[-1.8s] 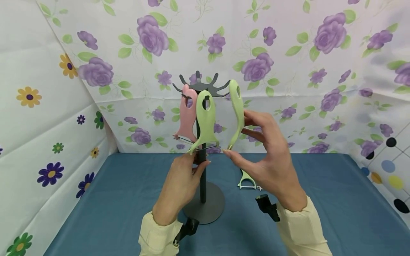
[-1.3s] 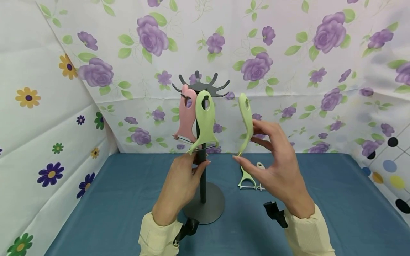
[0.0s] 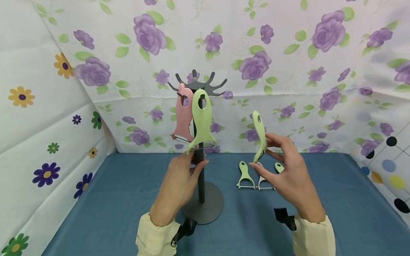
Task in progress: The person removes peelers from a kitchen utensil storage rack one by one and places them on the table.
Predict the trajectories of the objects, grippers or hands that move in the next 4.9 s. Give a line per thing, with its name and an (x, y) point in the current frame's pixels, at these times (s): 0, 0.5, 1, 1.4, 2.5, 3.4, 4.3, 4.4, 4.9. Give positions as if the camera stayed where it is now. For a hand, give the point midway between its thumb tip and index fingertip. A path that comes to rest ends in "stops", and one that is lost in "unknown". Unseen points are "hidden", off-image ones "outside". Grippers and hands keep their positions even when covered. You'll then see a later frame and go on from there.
light green peeler: (261, 135) (266, 135) (272, 135) (277, 136) (295, 140) (303, 146) (307, 152) (307, 153) (308, 157)
right hand: (255, 149) (259, 149) (265, 149) (270, 149) (288, 151) (296, 155) (300, 160) (301, 161) (302, 164)

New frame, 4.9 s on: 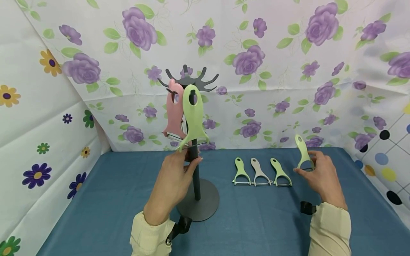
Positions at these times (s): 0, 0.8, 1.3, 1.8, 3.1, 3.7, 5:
light green peeler: (303, 152) (303, 159) (301, 164) (300, 167) (298, 169) (298, 169) (295, 167)
right hand: (297, 160) (298, 167) (297, 172) (296, 174) (296, 177) (296, 178) (299, 167)

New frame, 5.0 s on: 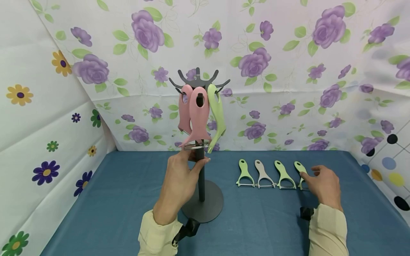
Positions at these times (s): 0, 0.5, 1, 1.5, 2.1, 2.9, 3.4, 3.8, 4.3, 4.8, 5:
right hand: (303, 170) (299, 166) (294, 161) (290, 156) (284, 151) (275, 146) (272, 143) (269, 142) (265, 140) (262, 138) (261, 138)

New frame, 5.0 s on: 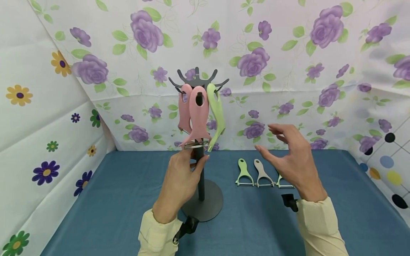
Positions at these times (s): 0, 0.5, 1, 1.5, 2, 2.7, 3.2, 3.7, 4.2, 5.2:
light green peeler: (218, 116) (218, 116) (218, 116) (218, 116) (218, 116) (218, 116) (218, 116) (219, 116) (221, 114) (237, 112)
right hand: (259, 137) (253, 137) (248, 136) (242, 137) (232, 139) (222, 137) (215, 136) (209, 134) (212, 133) (225, 132)

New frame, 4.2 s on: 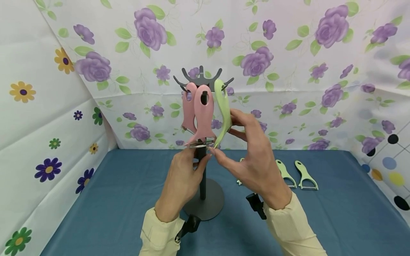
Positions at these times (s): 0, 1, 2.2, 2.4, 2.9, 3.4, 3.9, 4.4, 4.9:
light green peeler: (225, 113) (241, 111) (263, 127) (269, 127) (279, 128) (287, 126) (294, 126) (297, 127) (301, 126)
right hand: (215, 132) (229, 131) (253, 142) (258, 143) (267, 143) (276, 141) (281, 140) (286, 140) (289, 140)

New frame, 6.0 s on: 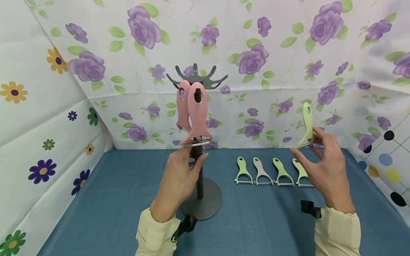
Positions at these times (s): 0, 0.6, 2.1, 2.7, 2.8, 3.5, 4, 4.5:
light green peeler: (308, 125) (313, 126) (318, 131) (319, 135) (320, 136) (323, 140) (323, 143) (323, 145)
right hand: (296, 138) (299, 138) (307, 141) (309, 144) (310, 145) (313, 149) (314, 153) (315, 154)

